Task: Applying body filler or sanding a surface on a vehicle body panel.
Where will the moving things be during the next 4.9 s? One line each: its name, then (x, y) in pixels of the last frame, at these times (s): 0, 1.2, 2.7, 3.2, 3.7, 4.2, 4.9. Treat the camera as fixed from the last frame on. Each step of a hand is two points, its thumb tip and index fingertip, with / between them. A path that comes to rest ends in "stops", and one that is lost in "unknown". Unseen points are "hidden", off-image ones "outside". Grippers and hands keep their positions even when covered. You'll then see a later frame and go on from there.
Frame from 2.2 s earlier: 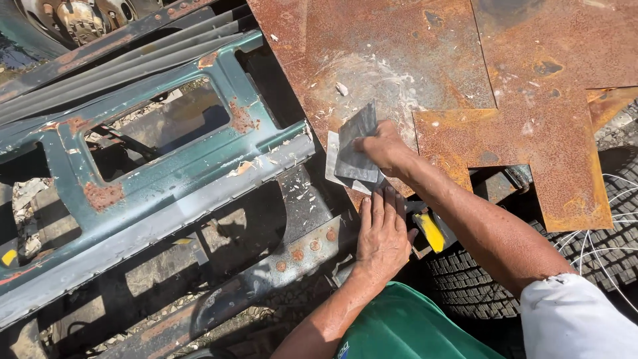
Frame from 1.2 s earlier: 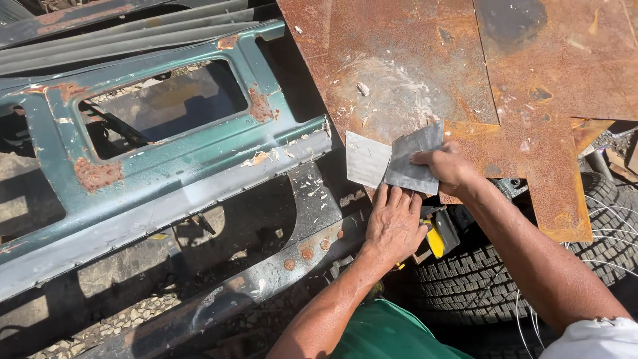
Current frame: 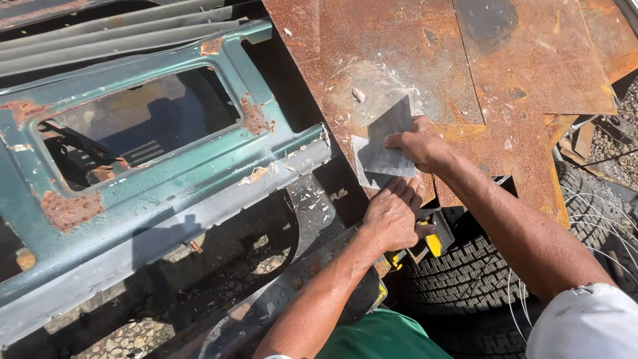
dark gray metal spreader: (388, 141) (423, 150) hidden outside outside outside outside
light silver metal spreader: (363, 166) (378, 164) (325, 281) outside outside outside outside
left hand: (436, 230)/(417, 185) (364, 164)/(352, 171) (307, 278)/(304, 275) outside outside outside outside
right hand: (386, 142)/(395, 132) (420, 155)/(420, 154) (357, 180)/(354, 172) outside outside outside outside

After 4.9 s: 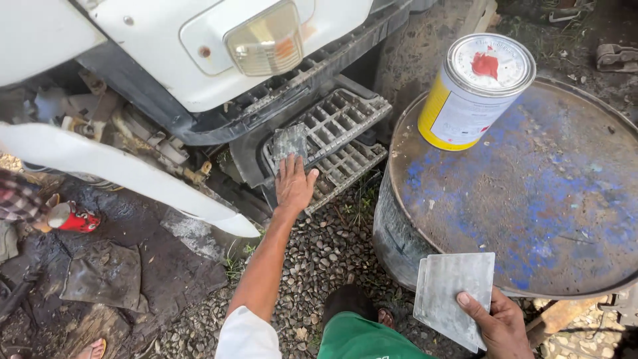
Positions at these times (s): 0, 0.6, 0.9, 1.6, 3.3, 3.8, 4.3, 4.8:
dark gray metal spreader: (448, 302) (444, 272) (465, 297) outside hidden hidden hidden (390, 129)
light silver metal spreader: (456, 297) (454, 273) (474, 302) outside hidden hidden hidden (384, 132)
left hand: (318, 173)/(304, 158) (415, 222)/(426, 224) (435, 249)/(446, 251) (462, 235)/(459, 221) outside outside outside (354, 109)/(358, 110)
right hand: (464, 300)/(462, 286) (461, 279)/(458, 273) (477, 308)/(474, 299) outside unknown

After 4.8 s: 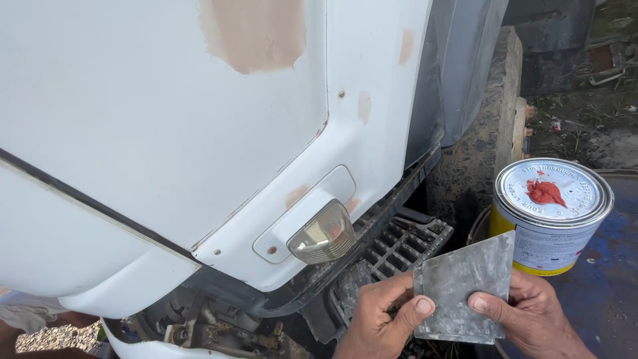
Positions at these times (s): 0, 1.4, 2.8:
dark gray metal spreader: (466, 287) (461, 253) outside
light silver metal spreader: (460, 292) (587, 274) (474, 337)
left hand: (420, 294)/(424, 281) (442, 231)/(450, 229) (394, 358)/outside
right hand: (481, 298)/(470, 284) outside/(585, 247) (483, 317)/(475, 305)

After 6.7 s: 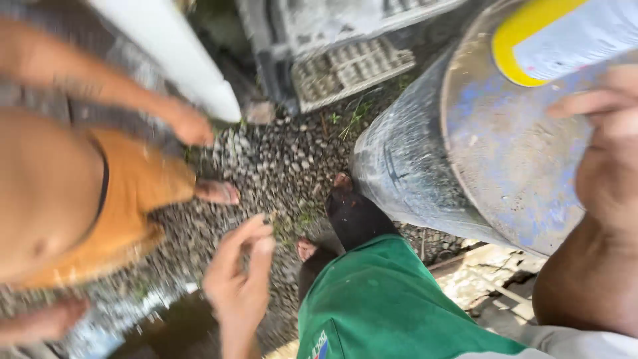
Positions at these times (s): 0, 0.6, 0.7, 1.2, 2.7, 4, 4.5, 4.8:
dark gray metal spreader: hidden (351, 6) (351, 6) (358, 23) (480, 74) (436, 47) (548, 14) (457, 41)
light silver metal spreader: hidden hidden hidden hidden (492, 22) (442, 13) (398, 42) (442, 16)
left hand: (267, 243)/(255, 222) (338, 28)/(312, 8) (338, 32)/(310, 9) (325, 43)/(301, 9) outside (418, 0)/(438, 1) (399, 36)/(396, 29) (430, 18)/outside
right hand: (627, 116)/(618, 80) (430, 53)/(424, 46) (402, 38)/(398, 34) (365, 32)/(378, 28) (465, 118)/(493, 53) (422, 68)/(447, 17) (523, 13)/(510, 15) (448, 70)/(463, 34)

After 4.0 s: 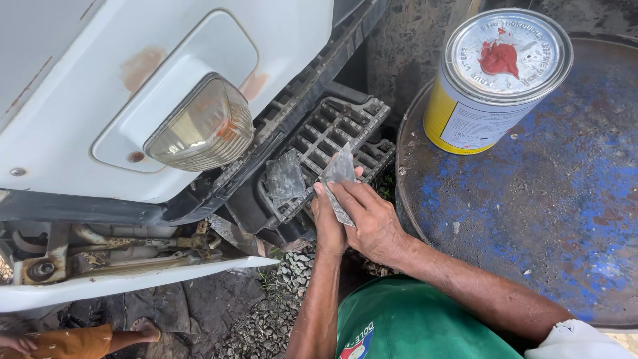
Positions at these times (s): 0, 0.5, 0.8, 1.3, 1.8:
dark gray metal spreader: (339, 204) (410, 139) (355, 189) (399, 159) (342, 205)
light silver metal spreader: (339, 172) (331, 188) (339, 174) (337, 191) (351, 178)
left hand: (309, 186)/(338, 158) (325, 191)/(329, 176) (323, 191)/(321, 161) (316, 195)/(319, 182) (330, 193)/(340, 178)
right hand: (342, 217)/(333, 186) (391, 147)/(390, 144) (364, 206)/(358, 181) (393, 162)/(387, 163) (354, 213)/(343, 194)

